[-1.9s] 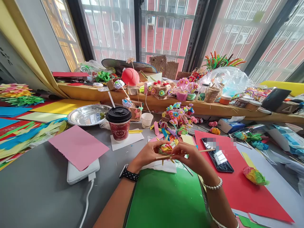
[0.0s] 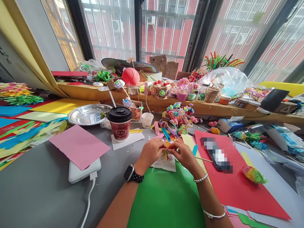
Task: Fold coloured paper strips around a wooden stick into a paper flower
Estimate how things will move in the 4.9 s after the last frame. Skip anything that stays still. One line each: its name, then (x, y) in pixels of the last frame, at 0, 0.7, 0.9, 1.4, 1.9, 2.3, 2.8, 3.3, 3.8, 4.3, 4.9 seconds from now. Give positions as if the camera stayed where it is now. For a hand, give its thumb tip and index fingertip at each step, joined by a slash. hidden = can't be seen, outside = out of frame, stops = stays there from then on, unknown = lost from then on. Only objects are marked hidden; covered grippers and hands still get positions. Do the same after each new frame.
multicoloured paper flower: (167, 148) (168, 148) (168, 148) (169, 149) (169, 148) (168, 146) (170, 140) (164, 141) stops
thin wooden stick: (186, 155) (188, 156) (189, 157) (191, 159) (191, 157) (187, 152) (187, 148) (182, 149) (179, 147) (180, 147) (182, 150)
left hand: (165, 148)/(166, 149) (166, 147)/(168, 148) (167, 148)/(168, 149) (167, 151)/(168, 152) (167, 152)/(168, 152) (165, 148)/(166, 149) (152, 131)/(154, 128) (158, 134)/(164, 128) (160, 134)/(163, 127) stops
right hand: (169, 149)/(168, 150) (169, 145)/(170, 149) (168, 146)/(170, 150) (170, 150)/(171, 155) (169, 151)/(170, 153) (169, 148)/(169, 149) (172, 146)/(171, 147) (169, 149)/(166, 150) (169, 146)/(167, 146) (169, 145)/(170, 144) (170, 147)/(173, 148)

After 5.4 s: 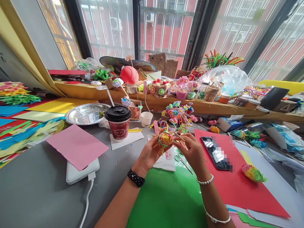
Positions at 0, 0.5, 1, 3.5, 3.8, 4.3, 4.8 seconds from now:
multicoloured paper flower: (165, 139) (165, 141) (172, 131) (176, 145) (174, 148) (171, 153) (171, 152)
thin wooden stick: (181, 139) (188, 137) (188, 137) (194, 139) (189, 141) (184, 143) (182, 143)
right hand: (175, 142)/(175, 141) (178, 141)/(178, 135) (180, 139)/(180, 142) (182, 139)/(182, 140) (178, 143)/(178, 143) (175, 145)/(173, 145) (173, 145)/(169, 143)

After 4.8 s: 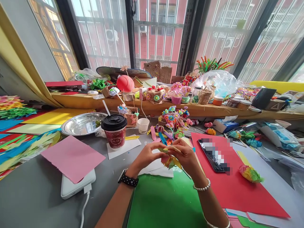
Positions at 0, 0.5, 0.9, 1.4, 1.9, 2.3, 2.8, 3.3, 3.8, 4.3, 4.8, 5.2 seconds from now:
multicoloured paper flower: (168, 158) (166, 153) (165, 150) (165, 154) (167, 161) (166, 159) (166, 159) (166, 160) (168, 169) stops
thin wooden stick: (178, 148) (178, 146) (176, 148) (176, 152) (178, 149) (178, 150) (177, 151) (177, 152) (177, 150) (175, 152) (173, 154) (172, 152)
left hand: (168, 155)/(169, 150) (166, 150)/(167, 147) (165, 148)/(166, 145) (166, 152)/(167, 149) (169, 155)/(169, 152) (171, 154)/(169, 149) (171, 154)/(168, 149) (170, 154)/(168, 152) (169, 159)/(167, 157) (168, 158)/(169, 155) (170, 158)/(168, 156) (168, 157)/(167, 154)
right hand: (169, 150)/(165, 149) (169, 149)/(170, 149) (169, 149)/(171, 149) (169, 152)/(169, 151) (170, 152)/(171, 153) (173, 151)/(173, 153) (174, 152)/(173, 155) (174, 152)/(172, 154) (170, 156)/(172, 159) (169, 157)/(170, 157) stops

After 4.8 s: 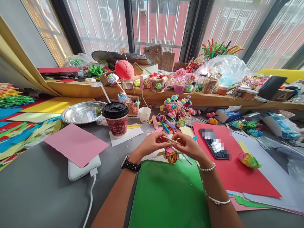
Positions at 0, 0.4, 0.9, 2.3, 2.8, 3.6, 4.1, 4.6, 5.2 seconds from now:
multicoloured paper flower: (171, 155) (170, 153) (171, 154) (171, 151) (171, 151) (170, 149) (171, 140) (173, 135) (172, 135)
thin wooden stick: (175, 141) (174, 140) (174, 140) (174, 135) (175, 134) (176, 139) (187, 130) (189, 131) (182, 132)
left hand: (172, 145)/(170, 143) (170, 144)/(169, 142) (169, 143)/(169, 143) (167, 143)/(169, 143) (168, 144)/(168, 144) (169, 142)/(170, 138) (174, 138)/(168, 126) (177, 142)/(173, 126) (177, 141)/(173, 126)
right hand: (171, 144)/(173, 143) (171, 143)/(172, 143) (170, 143)/(173, 144) (171, 144)/(172, 143) (172, 143)/(173, 143) (173, 142)/(175, 144) (178, 134)/(178, 129) (182, 132)/(179, 131) (181, 136)/(173, 128)

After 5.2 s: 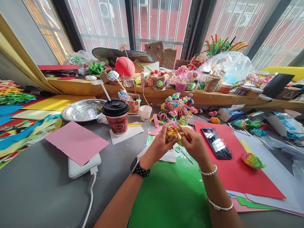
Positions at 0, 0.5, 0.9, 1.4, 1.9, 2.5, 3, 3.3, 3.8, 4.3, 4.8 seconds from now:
thin wooden stick: (183, 131) (181, 136) (183, 140) (182, 140) (182, 138) (182, 135) (182, 137) (182, 138) (183, 134) (182, 138) (191, 130)
left hand: (178, 140)/(174, 124) (177, 140)/(174, 125) (175, 138)/(172, 124) (173, 137)/(168, 123) (174, 137)/(169, 123) (175, 138)/(171, 124) (175, 138)/(171, 125) (174, 138)/(170, 125) (176, 141)/(173, 126) (174, 139)/(171, 126) (174, 142)/(168, 121)

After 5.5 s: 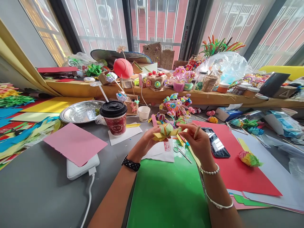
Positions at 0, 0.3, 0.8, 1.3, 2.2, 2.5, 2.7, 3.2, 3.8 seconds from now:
multicoloured paper flower: (166, 132) (168, 127) (172, 131) (172, 133) (171, 132) stops
thin wooden stick: (196, 132) (200, 132) (195, 132) (192, 134) (192, 137) stops
left hand: (162, 129)/(169, 130) (157, 124)/(170, 128) (174, 141)/(168, 123) (175, 139)/(175, 130) (173, 136)/(173, 132) stops
right hand: (181, 133)/(179, 126) (182, 131)/(183, 133) (183, 128)/(185, 132) (180, 129)/(182, 134) (178, 131)/(179, 135) stops

